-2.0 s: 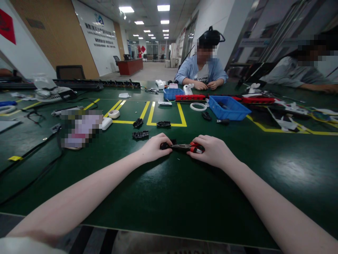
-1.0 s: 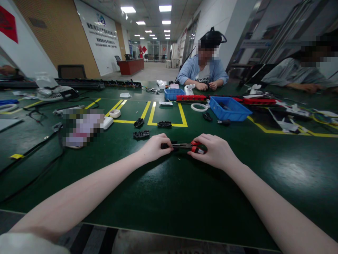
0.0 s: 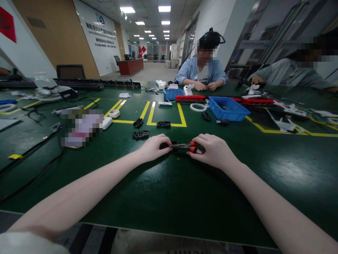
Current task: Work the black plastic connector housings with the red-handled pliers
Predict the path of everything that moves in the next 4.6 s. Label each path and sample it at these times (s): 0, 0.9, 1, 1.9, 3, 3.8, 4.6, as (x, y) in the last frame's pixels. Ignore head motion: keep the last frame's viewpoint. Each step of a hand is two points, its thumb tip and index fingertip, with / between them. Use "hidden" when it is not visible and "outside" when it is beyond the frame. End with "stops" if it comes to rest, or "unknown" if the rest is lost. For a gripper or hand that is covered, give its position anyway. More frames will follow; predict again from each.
left hand: (171, 148)/(171, 148) (171, 150)/(171, 149) (171, 151)/(171, 149) (171, 151)/(170, 150) (171, 149)/(170, 149) (164, 156)/(170, 150) (170, 153)/(170, 151)

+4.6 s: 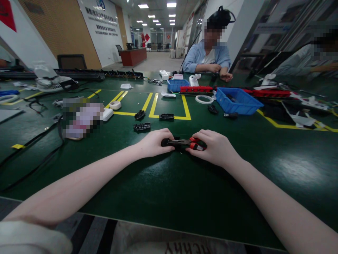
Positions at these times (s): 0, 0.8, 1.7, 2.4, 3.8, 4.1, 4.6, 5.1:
red-handled needle-nose pliers: (189, 143) (190, 142) (192, 143) (191, 143) (207, 137) stops
black plastic connector housing: (170, 142) (171, 141) (170, 140) (170, 141) (173, 146) (172, 146) (175, 146) (176, 145)
left hand: (173, 147)/(173, 145) (175, 144)/(175, 144) (175, 144)/(174, 144) (175, 146)/(174, 144) (181, 151)/(181, 152) (180, 149)/(180, 150) (180, 154)/(182, 148) (183, 153)/(185, 141)
right hand: (189, 148)/(193, 142) (189, 147)/(194, 140) (191, 148)/(196, 140) (191, 148)/(195, 141) (184, 145)/(179, 147) (184, 147)/(179, 149) (190, 142)/(189, 145) (189, 145)/(188, 147)

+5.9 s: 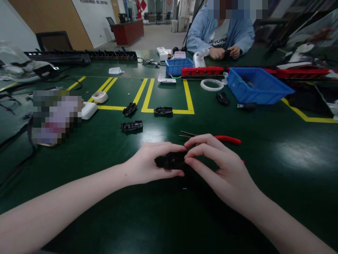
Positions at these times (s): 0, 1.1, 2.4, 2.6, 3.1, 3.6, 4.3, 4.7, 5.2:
red-handled needle-nose pliers: (214, 140) (214, 140) (214, 140) (214, 140) (214, 140) (207, 142) (213, 143) (203, 153) (203, 154)
black plastic connector housing: (172, 161) (173, 160) (170, 147) (167, 141) (170, 144) (169, 140) (174, 152) (170, 152) (170, 151)
left hand: (183, 175)/(188, 151) (183, 175)/(189, 155) (179, 154)/(181, 137) (175, 148)/(176, 132) (177, 152)/(181, 135) (173, 145)/(178, 132) (177, 157)/(181, 145) (175, 157)/(177, 152) (175, 158)/(175, 155)
right hand: (190, 156)/(187, 162) (189, 157)/(187, 164) (186, 218)/(184, 200) (203, 161)/(195, 163) (189, 134)/(178, 134) (207, 149)/(209, 133) (209, 151)/(213, 138) (202, 160)/(205, 147) (200, 162)/(206, 150)

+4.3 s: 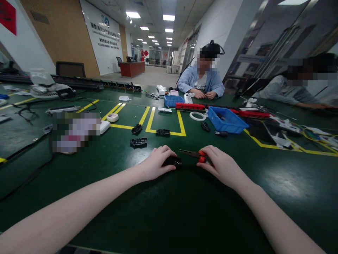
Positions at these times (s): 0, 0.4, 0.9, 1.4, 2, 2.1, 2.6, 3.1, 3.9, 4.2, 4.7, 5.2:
red-handled needle-nose pliers: (200, 156) (193, 163) (193, 164) (193, 165) (196, 164) stops
left hand: (175, 166)/(178, 157) (173, 166)/(175, 162) stops
right hand: (197, 162)/(199, 153) (192, 169)/(194, 160) (191, 170)/(195, 161) (191, 173)/(194, 164) (194, 169)/(198, 162) stops

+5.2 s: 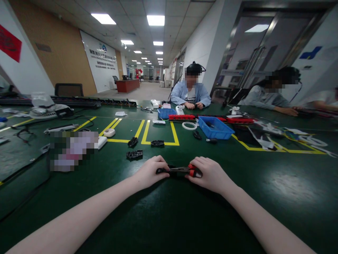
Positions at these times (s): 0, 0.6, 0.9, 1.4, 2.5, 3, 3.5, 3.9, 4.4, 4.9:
right hand: (188, 175)/(191, 169) (188, 174)/(189, 167) (187, 175)/(189, 169) (185, 177)/(187, 169) (186, 175)/(189, 169) (187, 177)/(191, 170) (186, 178)/(189, 171) (185, 172)/(193, 171) (188, 166)/(192, 168) (190, 165)/(193, 168)

